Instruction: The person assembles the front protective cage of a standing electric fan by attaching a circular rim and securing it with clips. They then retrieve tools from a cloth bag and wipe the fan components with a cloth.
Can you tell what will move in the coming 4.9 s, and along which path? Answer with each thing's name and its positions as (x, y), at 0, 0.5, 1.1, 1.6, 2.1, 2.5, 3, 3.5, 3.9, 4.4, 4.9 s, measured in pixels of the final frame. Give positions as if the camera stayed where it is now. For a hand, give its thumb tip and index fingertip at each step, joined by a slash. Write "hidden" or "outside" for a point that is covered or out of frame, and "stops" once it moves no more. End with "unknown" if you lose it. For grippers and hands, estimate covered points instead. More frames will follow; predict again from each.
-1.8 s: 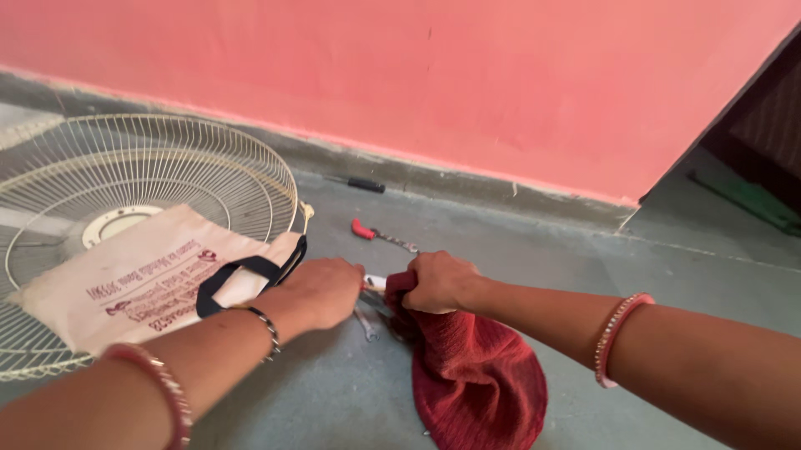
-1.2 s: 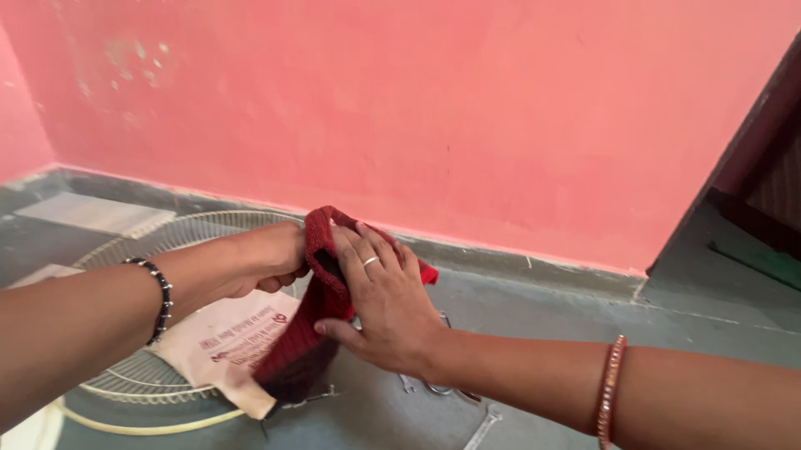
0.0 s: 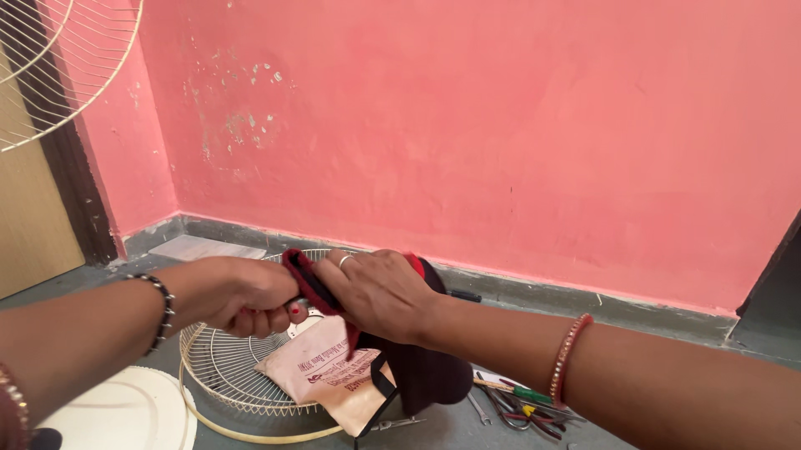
red and black cloth: (416, 359) (363, 377) (405, 370) (385, 376) (378, 367) (382, 383) (377, 341) (319, 334) (340, 364) (319, 345) hidden
thick silver metal tool: (298, 307) hidden hidden hidden hidden hidden (249, 268) (246, 252) (244, 240) (281, 182) (348, 271)
left hand: (306, 292)/(291, 313) (338, 249)/(315, 262) (326, 278)/(311, 286) (305, 307)/(298, 302) (310, 304)/(317, 284) (295, 325)/(290, 318) (276, 265)/(256, 297) (282, 183)/(315, 202) (245, 198)/(269, 220) (290, 181)/(311, 190) (356, 246)/(359, 249)
right hand: (330, 295)/(331, 268) (311, 287)/(336, 296) (339, 305)/(361, 296) (324, 327)/(353, 312) (327, 314)/(348, 308) (320, 337)/(349, 319) (336, 250)/(356, 234) (300, 189)/(299, 194) (295, 249)/(299, 255) (308, 193)/(304, 206) (364, 377)/(362, 371)

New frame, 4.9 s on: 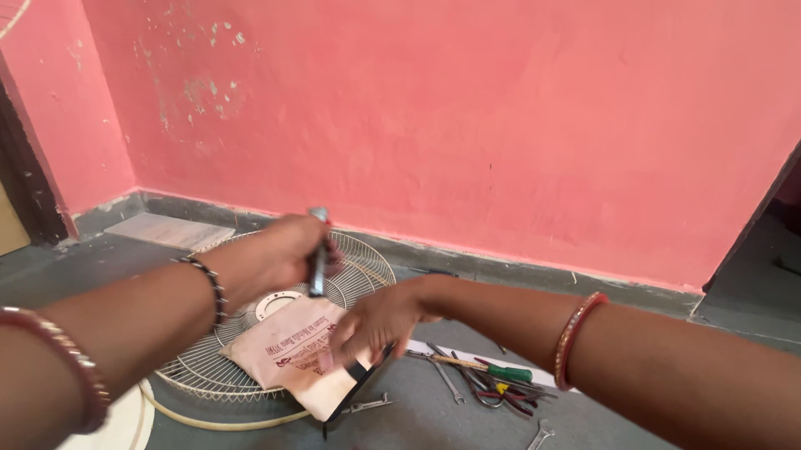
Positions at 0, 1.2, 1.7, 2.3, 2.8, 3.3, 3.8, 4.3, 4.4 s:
thick silver metal tool: (318, 252) (396, 346) (365, 313) hidden hidden hidden hidden hidden hidden
small silver wrench: (367, 405) (367, 405) (367, 405) (367, 405) (367, 405) (367, 384) (390, 303) (386, 375) hidden
cream printed cloth bag with black handles: (304, 352) (330, 325) (344, 326) (338, 311) (335, 311) (333, 311) (340, 343) stops
left hand: (327, 225)/(330, 229) (370, 336)/(366, 318) (352, 304)/(350, 301) (364, 312)/(366, 295) (380, 353)/(386, 337) (363, 341)/(365, 326) (381, 314)/(382, 318) (371, 390)/(382, 402) (364, 396)/(376, 404)
right hand: (334, 365)/(333, 358) (404, 343)/(409, 349) (371, 310)/(375, 316) (377, 332)/(379, 333) (397, 381)/(390, 377) (391, 361)/(384, 352) (393, 303)/(392, 291) (433, 419)/(442, 393) outside

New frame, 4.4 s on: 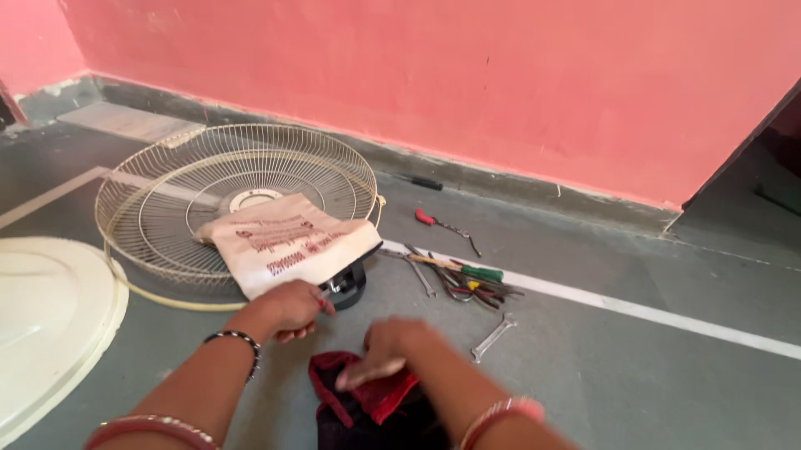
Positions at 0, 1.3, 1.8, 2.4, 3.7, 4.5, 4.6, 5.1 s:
red and black cloth: (373, 406) (283, 351) (382, 356) stops
small silver wrench: hidden hidden (286, 260) (348, 282) hidden hidden hidden hidden
cream printed cloth bag with black handles: (290, 246) (290, 246) (290, 246) (288, 242) (280, 265) (272, 254) stops
long green-handled screwdriver: (448, 265) (448, 265) (448, 265) (448, 265) (448, 265) (448, 265) (432, 259) (375, 203)
left hand: (317, 304)/(330, 313) (206, 306)/(222, 313) (270, 271)/(283, 262) (298, 294)/(310, 289) (324, 223)/(323, 207) (379, 275)/(381, 265) (377, 274)/(379, 264) (359, 252)/(347, 239)
right hand: (349, 383)/(377, 357) (265, 302)/(263, 281) (344, 284)/(344, 253) (365, 285)/(366, 286) (369, 257)/(364, 251) (446, 273)/(439, 263) (448, 268)/(442, 262) (370, 226)/(366, 227)

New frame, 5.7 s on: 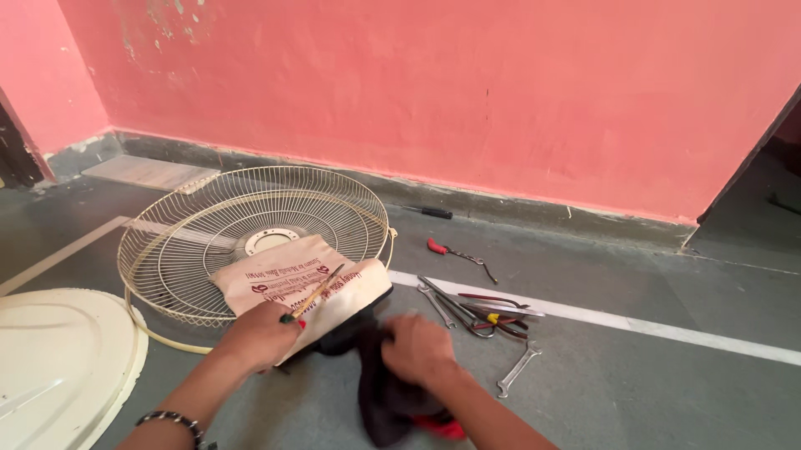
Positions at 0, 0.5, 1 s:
red and black cloth: (396, 392) (295, 281) (371, 238)
long green-handled screwdriver: (312, 297) (277, 300) (202, 255)
left hand: (299, 326)/(295, 331) (283, 316)/(272, 323) (183, 279)/(173, 272)
right hand: (387, 345)/(383, 329) (313, 331)/(283, 268) (382, 229)/(394, 193)

